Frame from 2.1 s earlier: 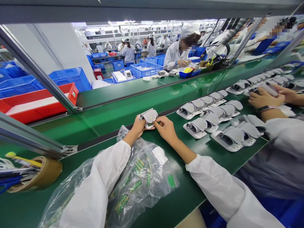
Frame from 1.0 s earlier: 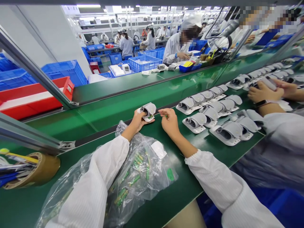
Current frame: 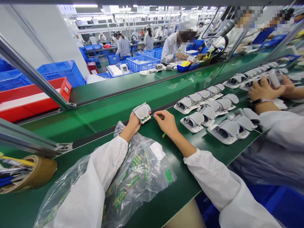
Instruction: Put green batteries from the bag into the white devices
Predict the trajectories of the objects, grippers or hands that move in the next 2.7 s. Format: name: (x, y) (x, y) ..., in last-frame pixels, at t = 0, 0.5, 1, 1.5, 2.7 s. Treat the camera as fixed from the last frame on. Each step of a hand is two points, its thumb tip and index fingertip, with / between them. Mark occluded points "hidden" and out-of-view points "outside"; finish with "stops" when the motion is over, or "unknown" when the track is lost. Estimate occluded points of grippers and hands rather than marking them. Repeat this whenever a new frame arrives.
white device with grey cuff: (143, 113) (144, 112) (142, 111) (141, 110) (151, 110)
green battery: (164, 135) (155, 126) (146, 117) hidden hidden
right hand: (155, 115)/(154, 114) (169, 138)/(165, 138) (147, 118)/(144, 117) (142, 118)/(142, 119) (157, 109)/(154, 109)

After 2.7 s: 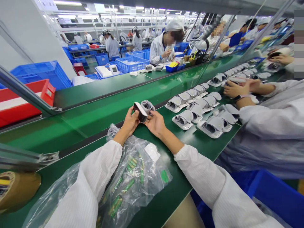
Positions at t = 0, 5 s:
white device with grey cuff: (143, 111) (164, 114)
left hand: (138, 110)/(138, 107) (152, 123)/(151, 127)

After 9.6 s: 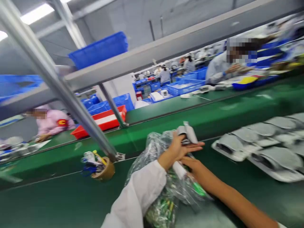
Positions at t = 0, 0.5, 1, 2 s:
white device with grey cuff: (187, 134) (171, 145) (172, 151) (174, 152)
left hand: (189, 135)/(192, 135) (169, 152)/(168, 138) (171, 157)/(166, 143) (175, 158)/(170, 144)
right hand: (177, 168)/(174, 166) (181, 160)/(180, 158) (185, 152)/(184, 151) (184, 156)/(181, 154)

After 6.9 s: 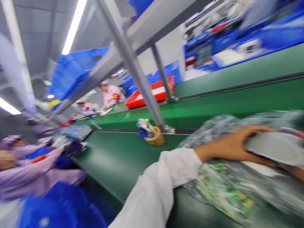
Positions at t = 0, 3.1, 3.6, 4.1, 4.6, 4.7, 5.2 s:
white device with grey cuff: (275, 147) outside outside outside outside (300, 109) (281, 118)
green battery: hidden hidden hidden hidden (270, 146) (271, 143) outside
left hand: (283, 166)/(279, 127) (278, 143)/(272, 137) (262, 130)/(256, 125) outside outside outside/(276, 98) (292, 123)/(269, 107)

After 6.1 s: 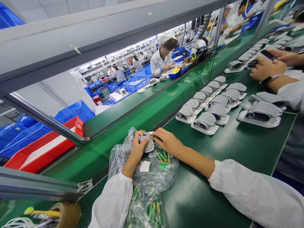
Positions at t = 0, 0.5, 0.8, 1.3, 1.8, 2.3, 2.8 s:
right hand: (154, 138)/(151, 137) (157, 141)/(155, 141) (158, 145)/(155, 144) (160, 137)/(158, 134) (155, 139)/(155, 139) (154, 146)/(153, 145) (154, 142)/(152, 142)

